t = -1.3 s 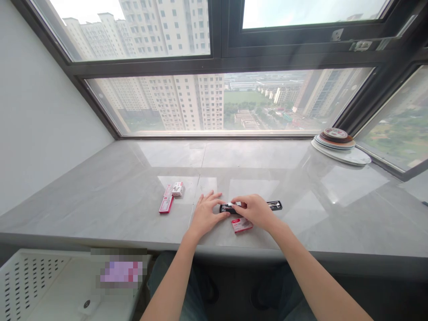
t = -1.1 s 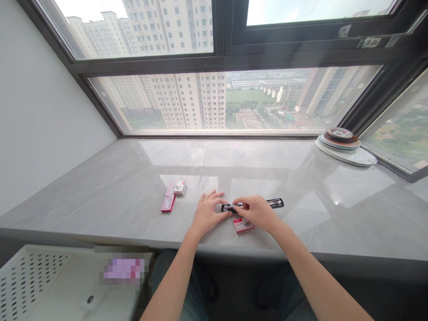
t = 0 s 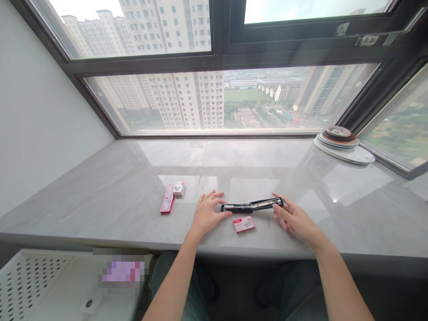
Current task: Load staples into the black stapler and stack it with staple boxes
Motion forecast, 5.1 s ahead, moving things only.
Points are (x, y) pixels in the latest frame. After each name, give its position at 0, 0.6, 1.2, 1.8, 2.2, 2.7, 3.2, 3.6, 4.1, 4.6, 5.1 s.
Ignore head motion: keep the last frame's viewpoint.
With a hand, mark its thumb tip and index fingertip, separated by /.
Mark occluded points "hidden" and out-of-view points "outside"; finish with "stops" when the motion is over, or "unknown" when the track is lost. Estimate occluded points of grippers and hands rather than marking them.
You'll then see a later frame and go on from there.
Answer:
black stapler: (251, 207) (233, 205) (254, 202) (242, 205) stops
pink staple box: (244, 225) (244, 225) (237, 223) (233, 212) (233, 212) (233, 212) hidden hidden hidden hidden hidden
pink staple box: (167, 204) (167, 204) (167, 204) (167, 204) (171, 201) (201, 217) (233, 213) (233, 212) (233, 212) hidden hidden
pink staple box: (170, 191) (170, 191) (170, 191) (170, 191) (170, 191) (170, 191) (170, 191) (170, 191) (177, 213) (233, 211) (233, 210)
right hand: (274, 208)/(271, 202) (233, 208)/(236, 206) (253, 195)/(254, 198) (244, 199)/(240, 198) (243, 199)/(243, 198) (243, 200)/(242, 198) (243, 201)/(242, 201) stops

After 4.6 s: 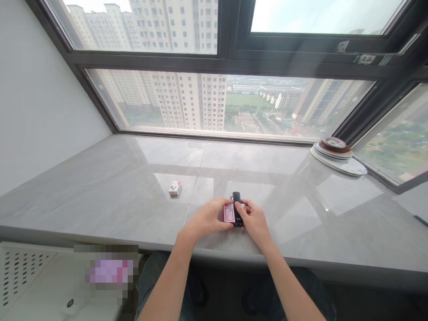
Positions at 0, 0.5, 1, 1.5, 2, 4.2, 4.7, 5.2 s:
black stapler: (237, 209) (237, 209) (237, 210) (238, 210) (239, 209) (309, 207) stops
pink staple box: (229, 213) (228, 212) (230, 216) (228, 215) (229, 215) (301, 212) stops
small white patterned box: (175, 188) (175, 188) (175, 188) (186, 188) (229, 198) (292, 197) stops
left hand: (232, 225)/(235, 205) (233, 215)/(222, 198) (227, 208)/(224, 221) (185, 181)/(184, 183) (227, 192)/(230, 195) (271, 197)/(265, 191) (219, 213)/(217, 197) unknown
right hand: (239, 203)/(237, 204) (239, 203)/(238, 204) (242, 204)/(240, 204) (235, 225)/(245, 203) (231, 229)/(232, 210) (325, 209)/(322, 193) (248, 217)/(247, 200) (248, 217)/(247, 200)

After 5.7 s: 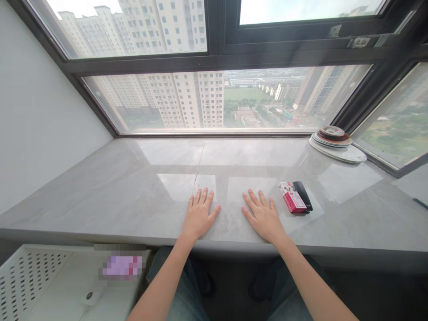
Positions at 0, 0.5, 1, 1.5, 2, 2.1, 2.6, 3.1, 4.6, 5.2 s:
black stapler: (303, 196) (303, 196) (303, 196) (303, 196) (303, 196) (303, 196) (303, 196) (303, 196) (302, 195) (231, 197)
pink staple box: (295, 202) (295, 202) (295, 202) (295, 202) (295, 202) (295, 202) (295, 202) (295, 202) (294, 199) (223, 201)
small white patterned box: (286, 187) (286, 187) (286, 187) (286, 187) (286, 187) (286, 187) (286, 187) (286, 187) (286, 186) (223, 186)

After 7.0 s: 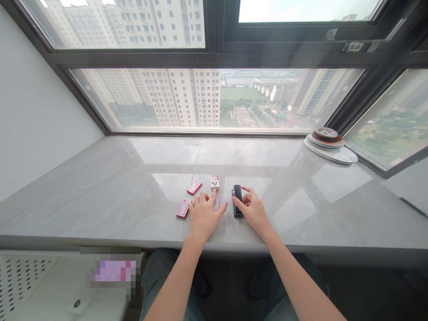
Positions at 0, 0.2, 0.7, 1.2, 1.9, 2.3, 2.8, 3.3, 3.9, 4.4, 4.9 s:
black stapler: (237, 201) (238, 201) (227, 203) (229, 201) (239, 201) stops
pink staple box: (215, 204) (215, 203) (217, 217) (217, 217) (217, 217) (226, 216) (232, 213) (229, 216) (221, 215) (216, 215) (221, 217)
left hand: (225, 203)/(216, 191) (223, 204)/(212, 190) (231, 229)/(229, 210) (223, 224)/(224, 208) (210, 223)/(211, 211) (225, 224)/(223, 216) (222, 224)/(217, 211) (222, 224)/(215, 209) (220, 222)/(216, 210) (215, 221)/(214, 218) (219, 222)/(216, 213)
right hand: (237, 197)/(242, 189) (237, 198)/(242, 189) (225, 206)/(221, 200) (238, 195)/(233, 188) (269, 211)/(267, 207) (235, 215)/(238, 224) (242, 208)/(246, 216) (235, 205)/(232, 205) (220, 203)/(219, 204) (217, 217)/(215, 219) (225, 219)/(223, 218)

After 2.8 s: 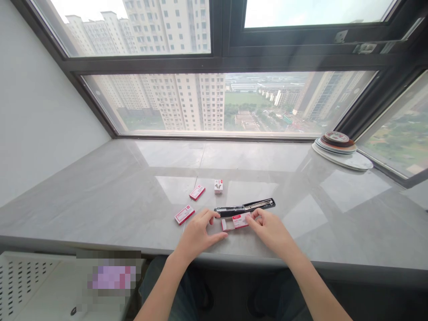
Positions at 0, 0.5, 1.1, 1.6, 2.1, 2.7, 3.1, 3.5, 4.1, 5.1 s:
black stapler: (245, 208) (245, 209) (247, 206) (244, 207) (244, 207) (244, 207) (244, 207) (244, 207) (223, 208) (228, 207)
pink staple box: (237, 222) (233, 224) (225, 223) (220, 222) (225, 225) (229, 225) (228, 226) (227, 226) (227, 226) (196, 209)
left hand: (225, 233)/(221, 218) (226, 233)/(219, 216) (224, 231)/(220, 218) (218, 229)/(218, 226) (222, 231)/(220, 221) (217, 221)/(219, 221) (223, 225)/(225, 216) (230, 232)/(227, 215) (231, 235)/(225, 220) (201, 211)/(196, 190)
right hand: (248, 216)/(252, 225) (240, 212)/(236, 212) (224, 210)/(223, 211) (221, 225)/(219, 228) (229, 228)/(227, 227) (245, 232)/(242, 223) (247, 232)/(247, 221) (266, 207)/(264, 198) (221, 210)/(225, 205) (228, 208)/(231, 205)

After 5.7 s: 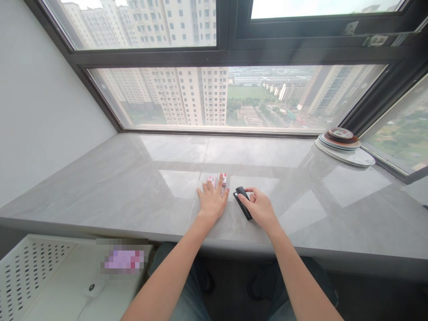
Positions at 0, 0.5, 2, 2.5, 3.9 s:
black stapler: (243, 202) (232, 203) (182, 181) (182, 187) (182, 187)
pink staple box: (212, 181) (207, 187) (169, 181) stops
small white patterned box: (223, 179) (215, 188) (175, 179) stops
left hand: (228, 190)/(221, 175) (219, 200)/(221, 188) (185, 191)/(190, 185) (227, 205)/(224, 189) (230, 205)/(227, 190)
right hand: (242, 195)/(244, 195) (232, 198)/(231, 196) (233, 200)/(235, 184) (241, 203)/(241, 189) unknown

